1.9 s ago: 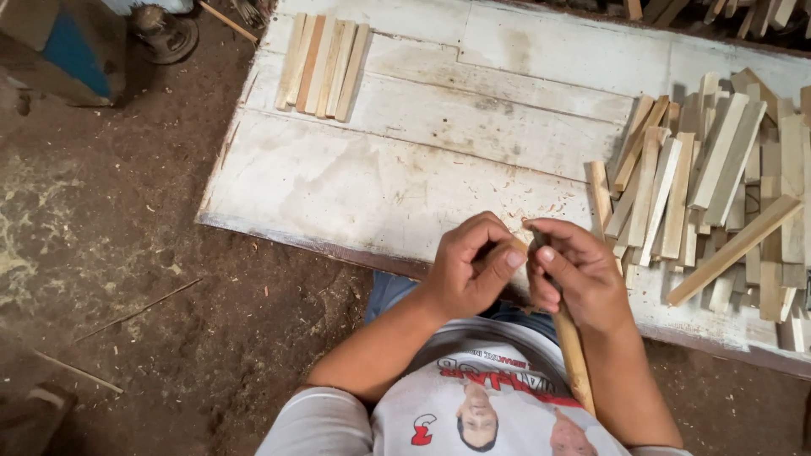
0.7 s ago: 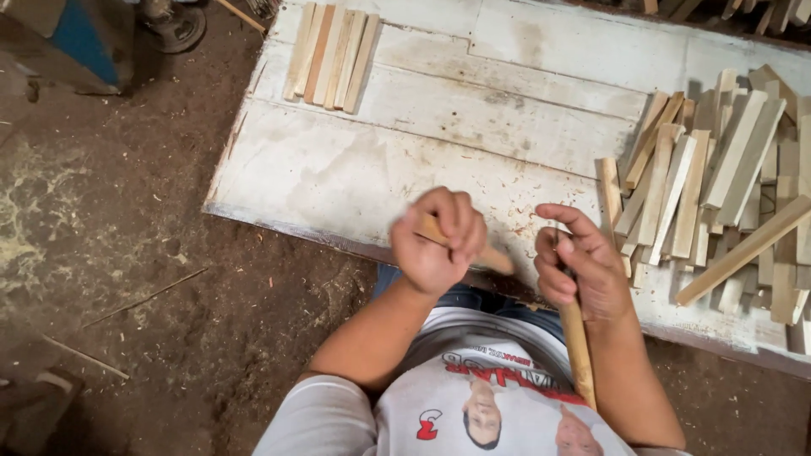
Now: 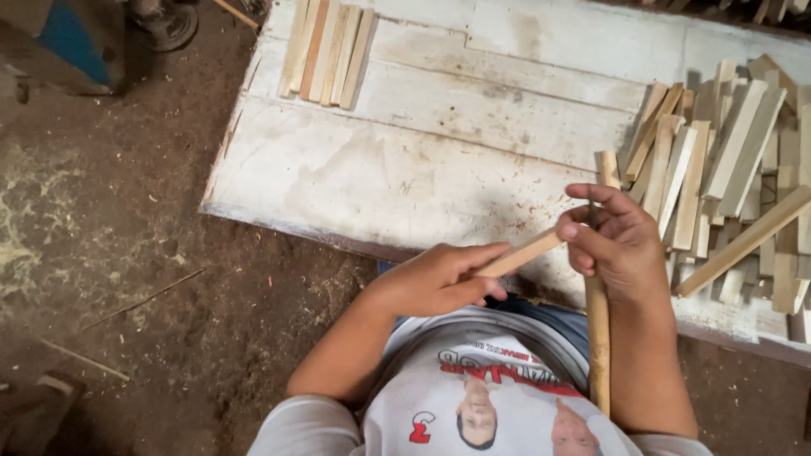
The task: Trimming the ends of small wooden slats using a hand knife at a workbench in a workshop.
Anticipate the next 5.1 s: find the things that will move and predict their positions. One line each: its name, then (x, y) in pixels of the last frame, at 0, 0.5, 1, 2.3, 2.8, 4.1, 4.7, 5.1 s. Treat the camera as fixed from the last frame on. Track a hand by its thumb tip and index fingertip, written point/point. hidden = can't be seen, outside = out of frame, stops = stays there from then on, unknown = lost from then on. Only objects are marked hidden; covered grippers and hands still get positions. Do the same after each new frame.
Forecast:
knife with long wooden handle: (597, 310) (567, 321) (570, 316) (558, 316) (562, 313) (572, 307) (548, 310) (553, 306)
reddish-tan wooden slat: (520, 256) (508, 240) (506, 239) (496, 240) (494, 237) (500, 242) (493, 235) (493, 233)
left hand: (487, 289)/(511, 245) (522, 234)/(529, 205) (525, 237)/(526, 205) (514, 234)/(502, 238) (514, 229)/(500, 233) (518, 242)/(508, 230) (501, 222)/(502, 223) (505, 222)/(504, 228)
right hand: (565, 229)/(572, 191) (543, 249)/(540, 206) (555, 244)/(545, 211) (533, 256)/(523, 222) (537, 253)/(526, 217) (558, 229)/(548, 201) (523, 252)/(513, 212) (528, 245)/(518, 217)

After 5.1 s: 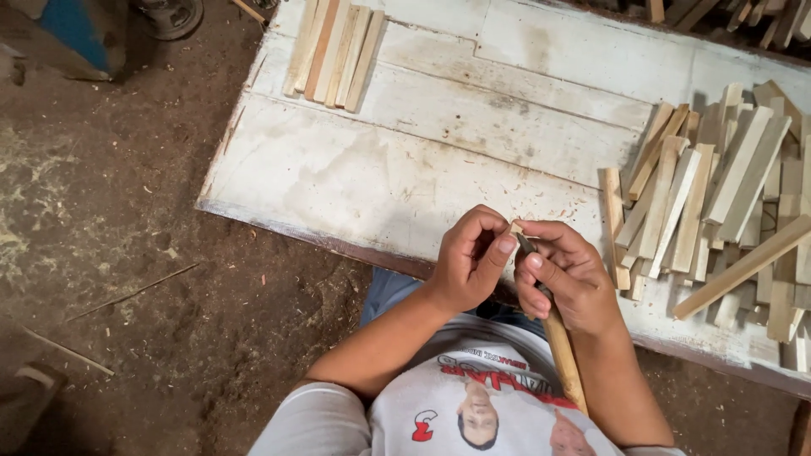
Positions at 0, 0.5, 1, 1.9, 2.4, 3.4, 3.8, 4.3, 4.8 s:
knife with long wooden handle: (554, 323) (553, 326) (557, 328) (565, 329) (555, 329) (558, 332) (558, 323) (554, 323) (558, 214)
reddish-tan wooden slat: (497, 246) (500, 246) (504, 246) (498, 251) (497, 251) (502, 246) (496, 252) (441, 214) (445, 148)
left hand: (510, 235)/(509, 240) (512, 233)/(510, 238) (500, 221)/(515, 250) (520, 233)/(515, 254) (519, 234)/(511, 253) (500, 224)/(516, 251) (496, 229)/(510, 275) (378, 167)/(419, 154) (422, 192)/(411, 168)
right hand: (532, 260)/(523, 230) (530, 263)/(522, 222) (536, 261)/(524, 218) (549, 261)/(539, 230) (533, 267)/(527, 234) (536, 268)/(525, 219) (540, 251)/(531, 222) (522, 263)/(515, 219) (501, 110)/(500, 96)

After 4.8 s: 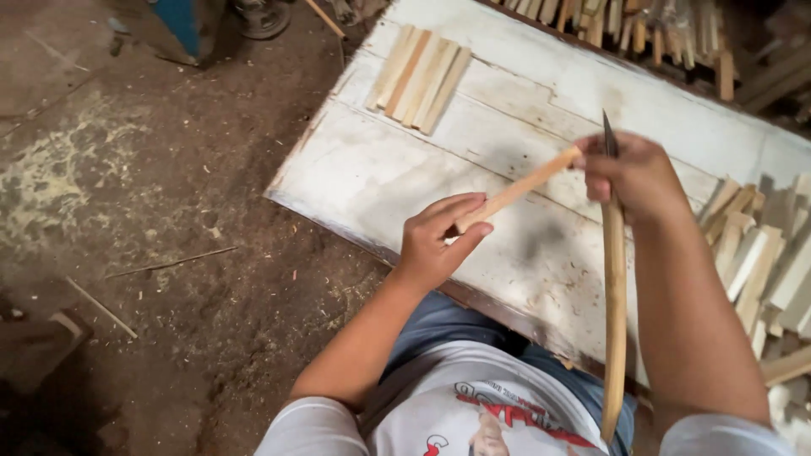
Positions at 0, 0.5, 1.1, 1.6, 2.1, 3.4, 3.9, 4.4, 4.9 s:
knife with long wooden handle: (615, 272) (505, 147) (497, 139) (490, 146) (649, 344) (683, 429) (639, 414) (645, 420) (645, 424)
reddish-tan wooden slat: (517, 190) (460, 90) (460, 83) (439, 84) (434, 101) stops
pale wooden slat: (725, 260) (725, 260) (725, 260) (725, 260) (725, 260) (646, 307) (604, 313) (619, 324) (582, 312)
left hand: (488, 227)/(482, 203) (443, 129)/(445, 136) (447, 120)/(450, 123) (425, 123)/(403, 83) (599, 247)/(616, 224) (670, 306)/(678, 283) (606, 305)/(624, 293) (622, 313)/(639, 304) (601, 310)/(605, 307)
right hand: (575, 164)/(575, 151) (478, 72)/(485, 59) (472, 62)/(488, 51) (461, 68)/(475, 53) (648, 260)/(627, 223) (687, 355)/(686, 310) (622, 334)/(627, 293) (635, 338)/(635, 298) (642, 351)/(639, 309)

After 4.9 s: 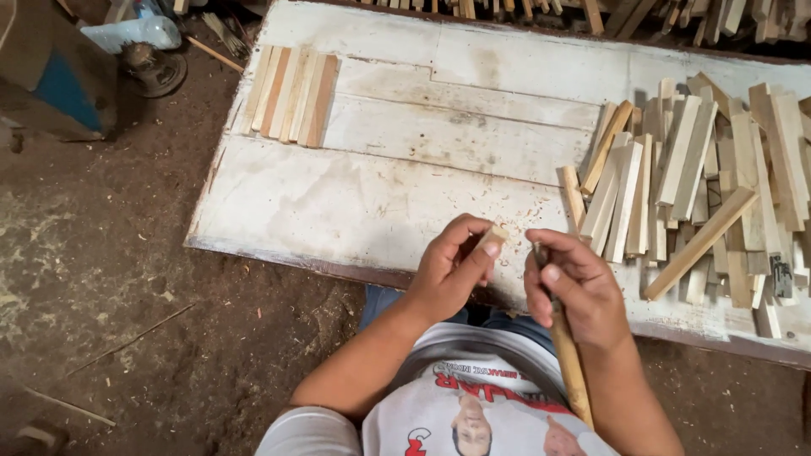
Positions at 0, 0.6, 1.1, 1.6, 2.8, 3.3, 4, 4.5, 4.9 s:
knife with long wooden handle: (563, 336) (544, 333) (541, 329) (536, 330) (547, 328) (529, 330) (550, 323) (546, 324) (538, 316)
pale wooden slat: (478, 252) (477, 257) (475, 255) (477, 255) (470, 263) (471, 254) (474, 270) (440, 270) (457, 256)
left hand: (493, 245)/(500, 242) (497, 249)/(489, 258) (496, 249)/(486, 256) (473, 239)/(495, 236) (477, 257)/(494, 252) (475, 243)/(486, 247) (477, 253)/(490, 271) (418, 250)/(450, 273) (388, 261)/(421, 284)
right hand: (546, 272)/(534, 235) (517, 270)/(504, 242) (514, 267)/(502, 240) (509, 267)/(495, 228) (518, 254)/(508, 228) (501, 270)/(492, 239) (529, 246)/(520, 221) (527, 249)/(515, 222) (501, 254)/(496, 230)

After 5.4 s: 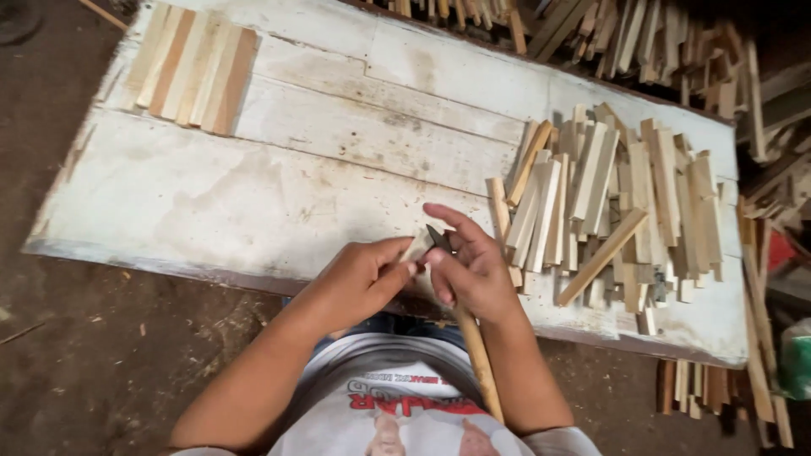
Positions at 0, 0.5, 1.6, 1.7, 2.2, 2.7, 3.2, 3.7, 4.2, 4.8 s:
pale wooden slat: (405, 260) (417, 253) (421, 257) (423, 266) (400, 254) (398, 252) (399, 258) (407, 249) (418, 261) (410, 256)
left hand: (409, 268)/(421, 240) (428, 251)/(433, 220) (426, 254)/(436, 227) (435, 262)/(441, 233) (422, 245)/(406, 265) (418, 241)/(402, 264) (420, 254)/(408, 262) (405, 235)/(424, 233) (413, 253)/(434, 259) (403, 244)/(427, 247)
right hand: (431, 254)/(429, 211) (442, 263)/(440, 224) (458, 249)/(445, 221) (469, 242)/(456, 213) (439, 267)/(427, 229) (440, 261)/(430, 235) (438, 262)/(426, 236) (437, 267)/(428, 223) (454, 252)/(446, 229) (455, 248)/(446, 222)

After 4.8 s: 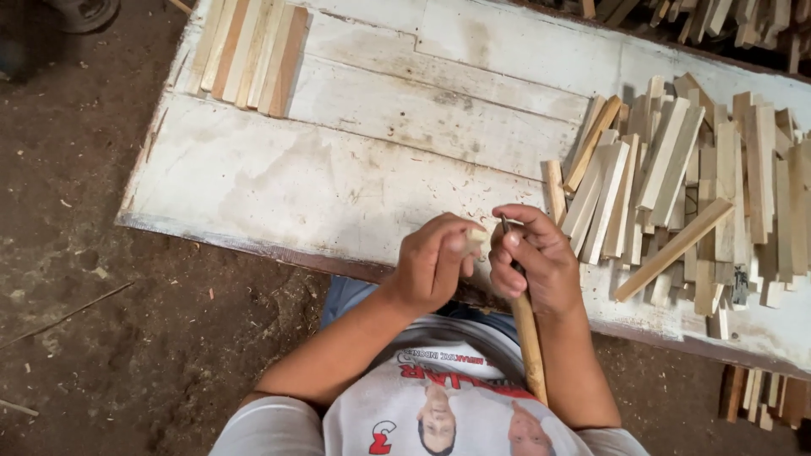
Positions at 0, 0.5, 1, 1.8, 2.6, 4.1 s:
knife with long wooden handle: (523, 312) (509, 319) (515, 320) (524, 301) (396, 117) (626, 355)
pale wooden slat: (463, 246) (460, 236) (464, 238) (454, 256) (303, 40) (312, 69)
left hand: (455, 234)/(480, 237) (455, 219)/(469, 222) (466, 215)/(470, 214) (451, 276)/(448, 235) (314, 99)/(314, 97) (557, 229)/(605, 202)
right hand: (510, 238)/(500, 211) (484, 252)/(475, 221) (497, 252)/(487, 212) (500, 209)/(494, 188) (334, 13)/(338, 8) (657, 261)/(652, 232)

